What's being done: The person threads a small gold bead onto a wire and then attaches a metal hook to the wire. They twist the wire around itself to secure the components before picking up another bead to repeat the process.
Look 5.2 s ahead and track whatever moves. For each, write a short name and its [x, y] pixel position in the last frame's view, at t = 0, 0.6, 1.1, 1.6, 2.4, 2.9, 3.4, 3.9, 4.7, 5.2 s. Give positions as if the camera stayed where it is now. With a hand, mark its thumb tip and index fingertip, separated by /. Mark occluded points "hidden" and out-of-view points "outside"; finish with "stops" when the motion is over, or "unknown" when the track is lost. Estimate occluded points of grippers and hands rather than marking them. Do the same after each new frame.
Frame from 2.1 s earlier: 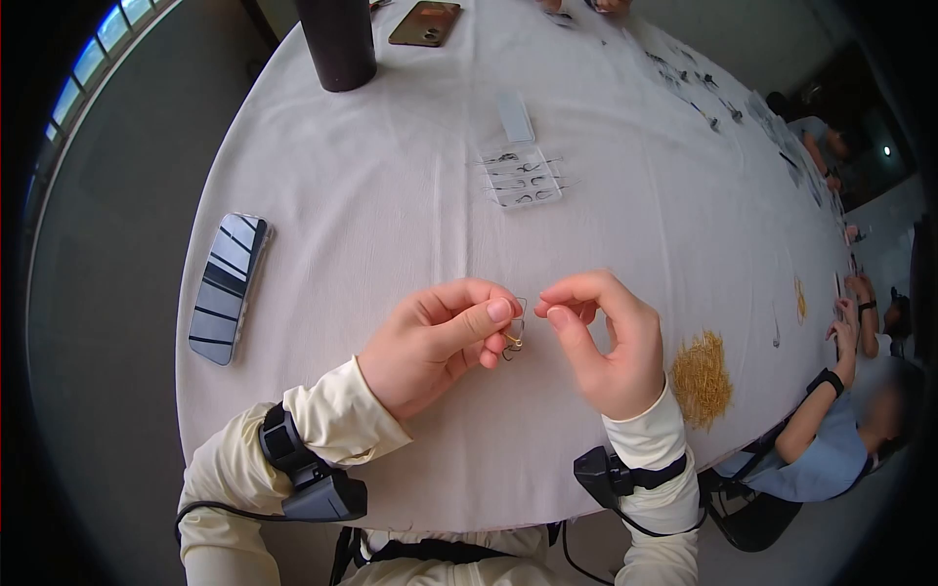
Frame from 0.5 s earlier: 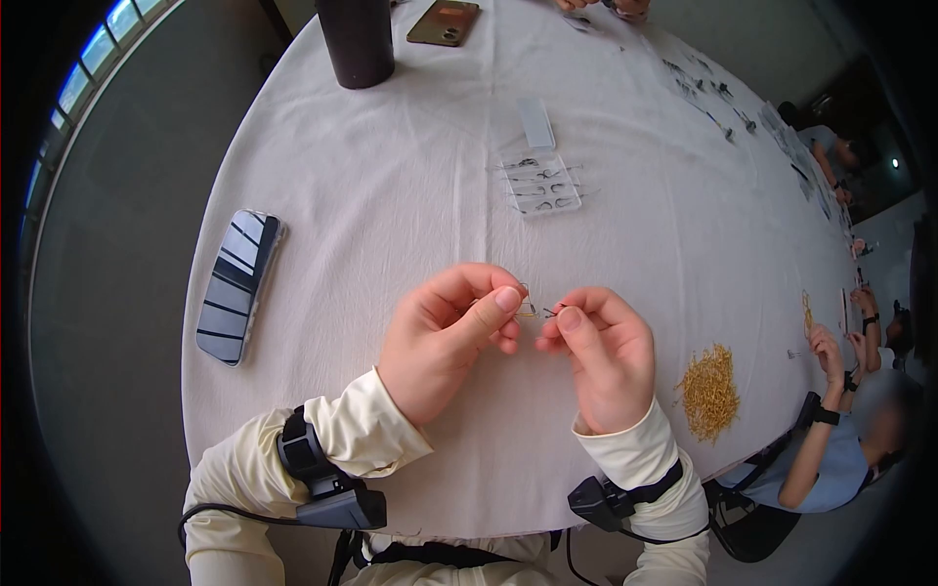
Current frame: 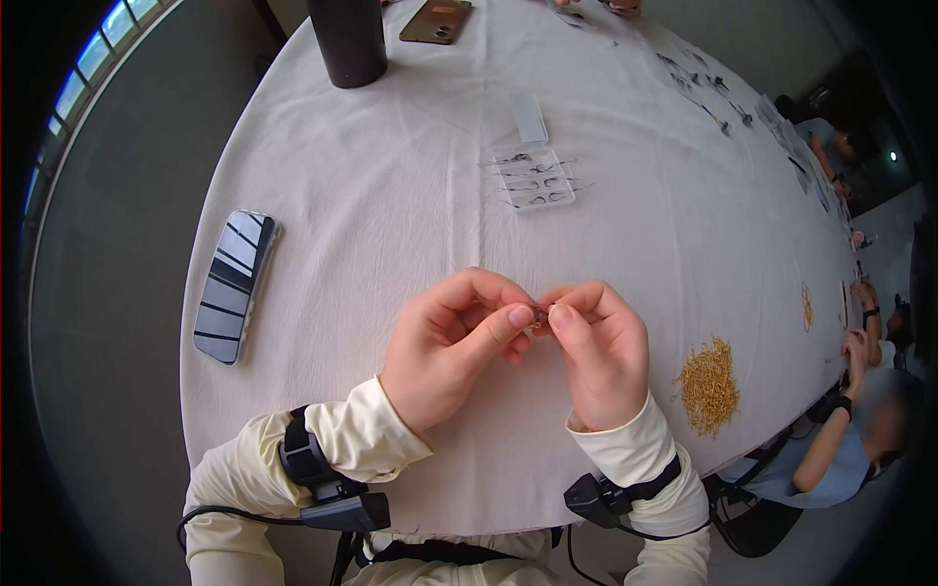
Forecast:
gold bead and hook wire assembly: [539, 318] [540, 311] [538, 312] [535, 309] [529, 304] [527, 312] [534, 332] [549, 345] [548, 346] [545, 337]
left hand: [523, 310]/[528, 310] [525, 318]/[527, 318] [518, 312]/[524, 312] [517, 320]/[518, 314] [509, 325]/[515, 313] [507, 329]/[505, 316] [511, 336]/[509, 327] [527, 353]/[525, 345] [525, 352]/[525, 344] [532, 337]/[527, 333]
right hand: [558, 309]/[551, 309] [549, 318]/[565, 317] [546, 327]/[556, 321] [548, 328]/[552, 320] [545, 329]/[544, 305] [572, 357]/[542, 313] [581, 335]/[580, 309] [563, 352]/[569, 342] [568, 347]/[573, 339] [554, 338]/[568, 345]

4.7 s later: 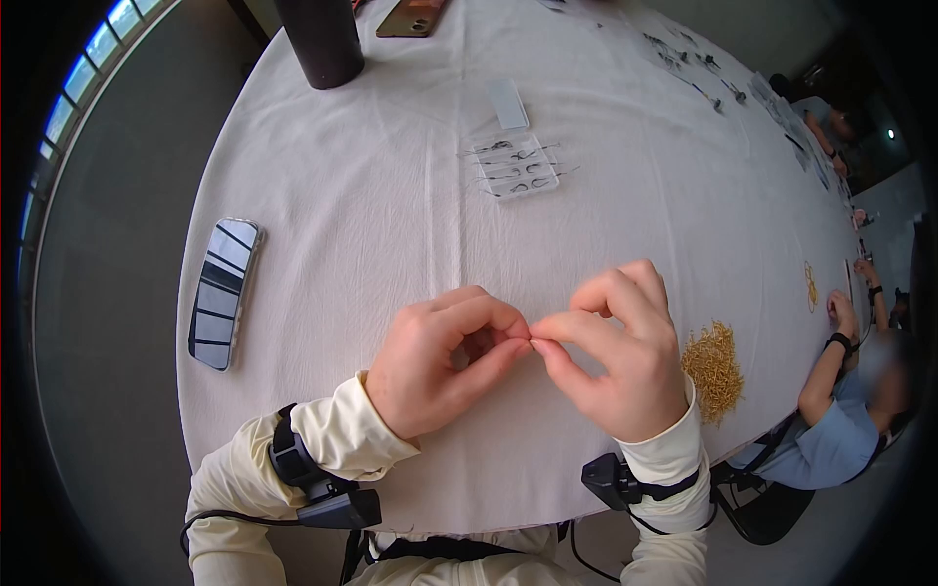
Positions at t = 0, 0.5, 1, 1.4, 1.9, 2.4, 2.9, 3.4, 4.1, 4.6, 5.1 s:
gold bead and hook wire assembly: [531, 340] [527, 330] [524, 324] [522, 335] [522, 323] [528, 326] [525, 336] [515, 325] [515, 325] [522, 325] [526, 321]
left hand: [508, 347]/[508, 338] [513, 331]/[508, 326] [511, 337]/[506, 330] [504, 345]/[501, 337] [507, 310]/[506, 315] [502, 337]/[504, 322] [500, 338]/[500, 332] [501, 309]/[500, 310] [500, 312]/[504, 313] [498, 323]/[506, 315] [508, 328]/[514, 313]
right hand: [552, 340]/[556, 331] [538, 330]/[553, 338] [534, 322]/[543, 325] [543, 333]/[547, 327] [547, 320]/[558, 326] [542, 322]/[542, 331] [533, 328]/[534, 336] [531, 332]/[534, 331] [522, 322]/[527, 324] [521, 323]/[533, 334] [531, 313]/[535, 331]

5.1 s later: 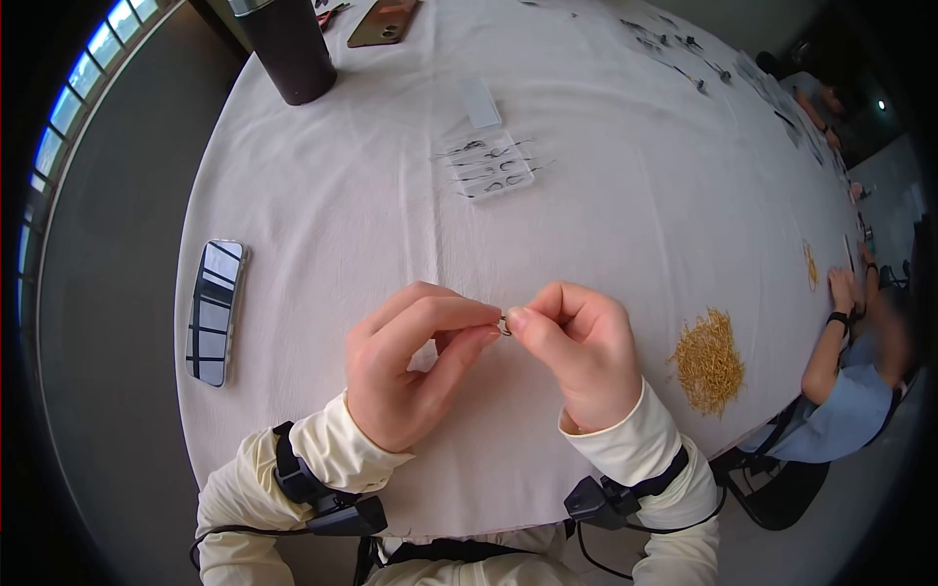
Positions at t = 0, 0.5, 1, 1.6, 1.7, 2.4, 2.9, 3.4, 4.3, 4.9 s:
left hand: [485, 332]/[488, 317] [486, 331]/[463, 297] [494, 342]/[466, 323] [480, 339]/[456, 320] [482, 338]/[460, 322] [487, 341]/[478, 334] [485, 340]/[470, 330] [482, 357]/[466, 340] [477, 335]/[450, 311] [473, 333]/[450, 310]
right hand: [507, 315]/[513, 333] [508, 309]/[509, 330] [509, 307]/[505, 323] [508, 311]/[497, 316] [507, 314]/[496, 318] [509, 328]/[505, 333] [510, 324]/[499, 332] [505, 337]/[495, 309] [499, 342]/[492, 324] [514, 335]/[484, 316]

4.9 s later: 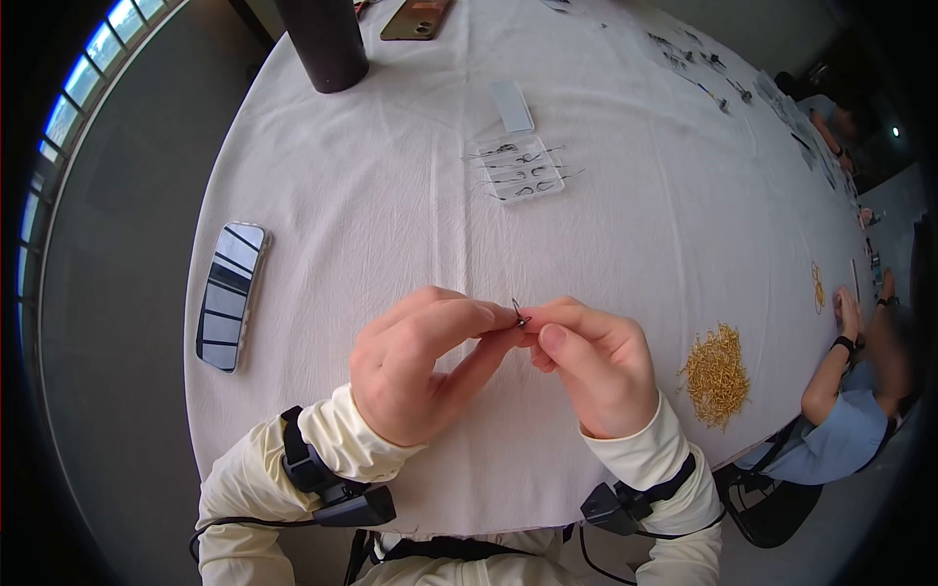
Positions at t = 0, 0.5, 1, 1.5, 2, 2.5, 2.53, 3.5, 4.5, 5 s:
left hand: [504, 332]/[490, 308] [490, 319]/[470, 286] [497, 328]/[468, 281] [502, 333]/[474, 291] [503, 325]/[477, 285] [499, 317]/[475, 281] [497, 316]/[475, 281] [489, 317]/[494, 309] [497, 306]/[494, 311] [494, 307]/[495, 308]
right hand: [544, 336]/[516, 316] [534, 351]/[504, 314] [542, 332]/[536, 324] [548, 330]/[541, 323] [540, 338]/[528, 317] [539, 336]/[543, 326] [541, 335]/[545, 327] [560, 323]/[566, 316] [559, 324]/[565, 316] [566, 320]/[574, 312]

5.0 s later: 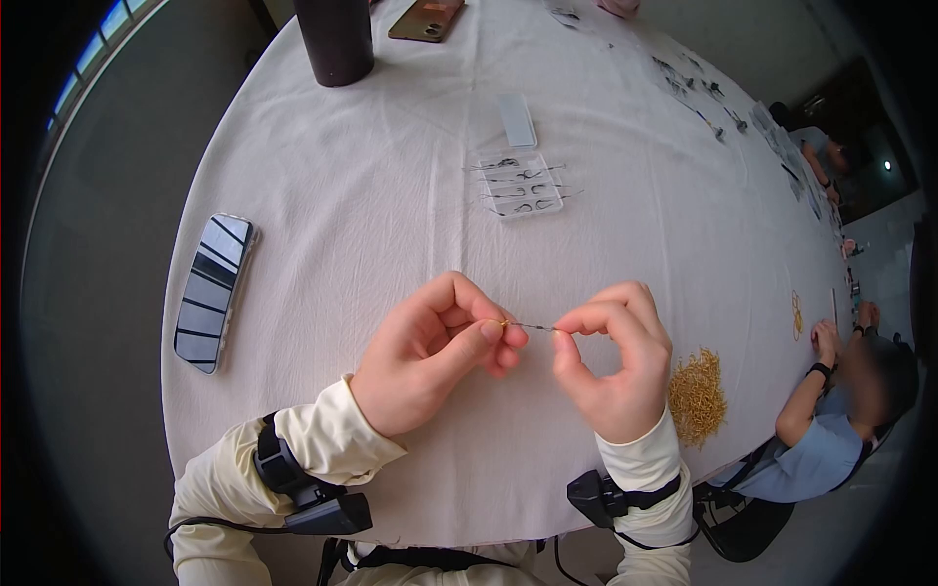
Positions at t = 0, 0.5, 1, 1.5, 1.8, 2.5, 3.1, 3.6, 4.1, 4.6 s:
gold bead and hook wire assembly: [517, 325] [530, 333] [535, 342] [520, 330] [507, 311] [507, 333] [505, 320] [501, 314] [505, 317] [508, 320]
dark metal hook with thin line: [544, 204] [544, 204] [544, 204] [544, 204] [544, 204] [544, 204] [544, 204] [546, 204] [589, 300] [562, 329]
left hand: [494, 326]/[495, 326] [509, 332]/[505, 339] [516, 347]/[512, 353] [494, 338]/[489, 337] [491, 318]/[487, 320] [487, 328]/[490, 322] [483, 322]/[481, 323] [481, 316]/[482, 313] [488, 319]/[485, 320] [489, 322]/[486, 326]
right hand: [561, 340]/[571, 333] [586, 328]/[596, 321] [590, 321]/[598, 314] [595, 327]/[603, 321] [565, 346]/[570, 339] [525, 354]/[526, 347] [598, 215]/[602, 199] [602, 225]/[613, 222] [616, 350]/[611, 330] [573, 324]/[578, 320]

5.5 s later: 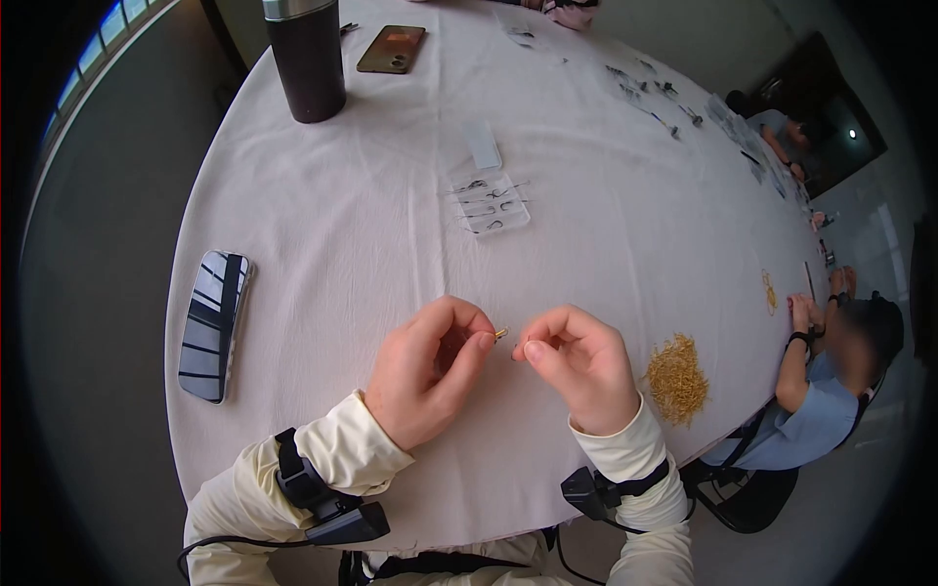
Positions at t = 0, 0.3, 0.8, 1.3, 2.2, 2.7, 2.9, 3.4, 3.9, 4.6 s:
gold bead and hook wire assembly: [501, 334] [502, 340] [508, 347] [507, 355] [509, 349] stops
left hand: [482, 341]/[479, 337] [481, 348]/[476, 344] [489, 356]/[484, 350] [492, 364]/[494, 349] [492, 352]/[491, 350] [495, 350]/[493, 348] [498, 353]/[496, 351] [496, 356]/[491, 352] [493, 360]/[493, 357] [494, 350]/[492, 345]
right hand: [526, 346]/[522, 342] [515, 359]/[515, 360] [521, 347]/[517, 348] [518, 352]/[518, 349] [519, 357]/[525, 350] [517, 355]/[525, 347] [523, 351]/[530, 347] [520, 349]/[526, 342] [526, 348]/[530, 342] [522, 343]/[517, 344]

